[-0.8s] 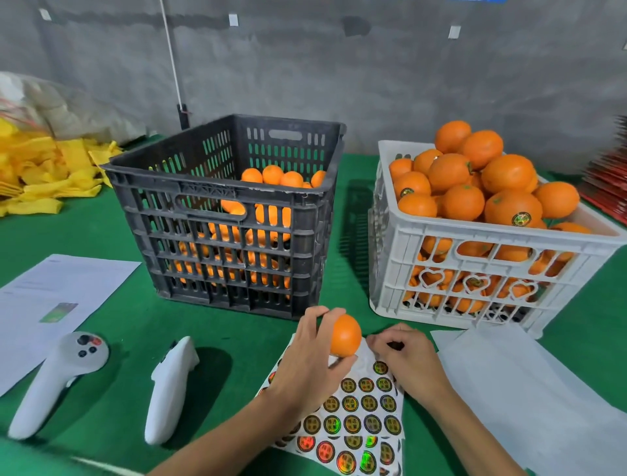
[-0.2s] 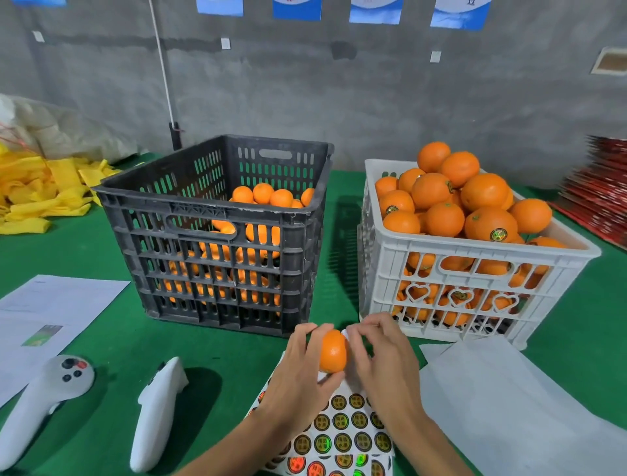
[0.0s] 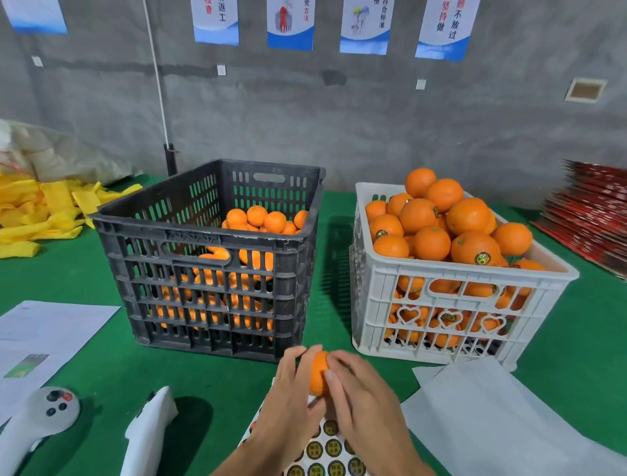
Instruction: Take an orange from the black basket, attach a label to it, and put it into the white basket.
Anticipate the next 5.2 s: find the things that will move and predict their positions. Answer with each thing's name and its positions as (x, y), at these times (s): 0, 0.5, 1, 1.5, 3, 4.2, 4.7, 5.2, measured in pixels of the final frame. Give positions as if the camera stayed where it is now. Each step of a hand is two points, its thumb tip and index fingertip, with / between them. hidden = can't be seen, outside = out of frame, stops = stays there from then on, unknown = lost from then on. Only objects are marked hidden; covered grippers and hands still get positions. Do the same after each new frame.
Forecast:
orange: (318, 373) (409, 204) (473, 171) hidden (451, 186) stops
orange: hidden hidden hidden hidden (259, 191) (325, 359) (333, 367) (333, 336)
left hand: (332, 387)/(320, 342) (391, 221)/(409, 175) (466, 176)/(476, 134) (377, 164)/(368, 140) (258, 202)/(270, 179) (345, 368)/(326, 335) (355, 388)/(336, 339) (352, 358)/(346, 305)
right hand: (329, 376)/(323, 365) (398, 217)/(425, 189) (483, 165)/(490, 146) (450, 168)/(433, 155) (279, 161)/(281, 155) (353, 423)/(354, 401) (359, 394)/(358, 398) (339, 333)/(339, 326)

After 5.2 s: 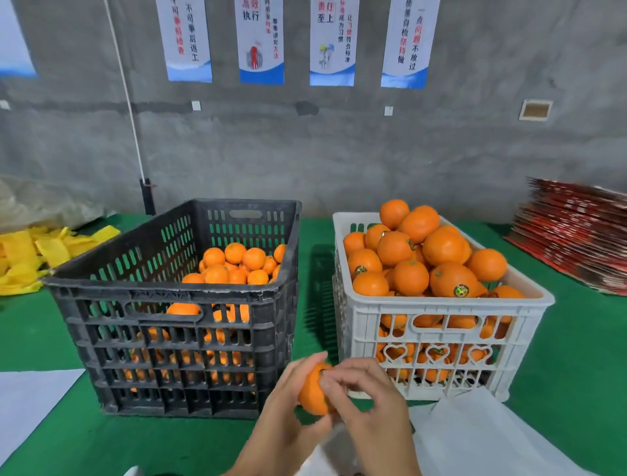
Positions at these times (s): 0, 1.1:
orange: (316, 390) (370, 228)
left hand: (339, 413)/(329, 353) (357, 242)/(362, 216)
right hand: (322, 387)/(321, 380) (375, 234)/(368, 220)

